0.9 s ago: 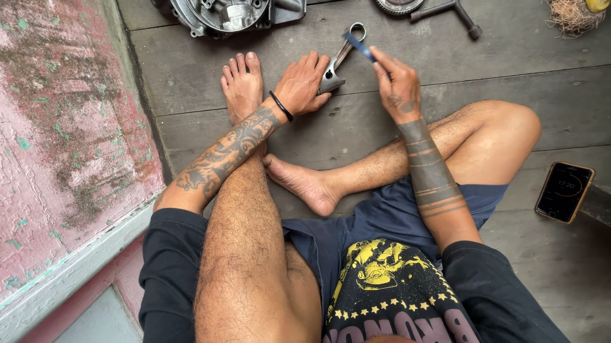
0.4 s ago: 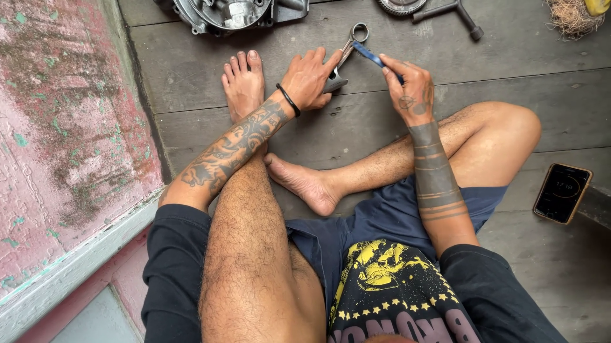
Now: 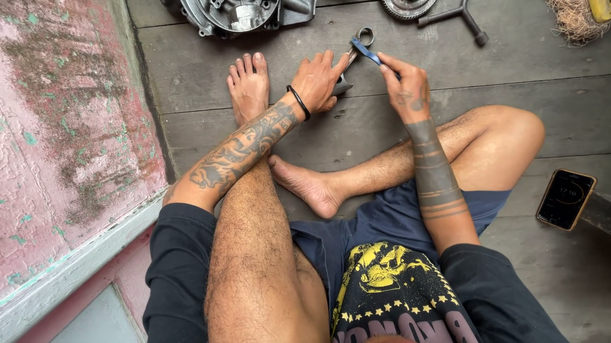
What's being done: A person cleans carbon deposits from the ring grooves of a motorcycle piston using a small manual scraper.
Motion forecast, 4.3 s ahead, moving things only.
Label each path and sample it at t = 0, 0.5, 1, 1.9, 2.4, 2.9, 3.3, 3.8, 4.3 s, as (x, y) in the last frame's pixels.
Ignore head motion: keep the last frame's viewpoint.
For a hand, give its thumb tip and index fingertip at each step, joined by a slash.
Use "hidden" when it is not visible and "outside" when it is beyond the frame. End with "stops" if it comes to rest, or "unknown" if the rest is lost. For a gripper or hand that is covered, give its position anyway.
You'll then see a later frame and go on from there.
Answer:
blue toothbrush-like cleaning tool: (369, 54) (369, 56) (369, 68) (366, 75) (366, 72) (371, 62) (364, 77) (373, 68) (361, 80)
right hand: (385, 68)/(382, 54) (383, 70)/(381, 55) (382, 81)/(378, 68) (384, 82)/(377, 70) (383, 83)/(377, 70) (385, 74)/(380, 64) (381, 86)/(375, 74) (387, 79)/(383, 68) (379, 84)/(374, 77)

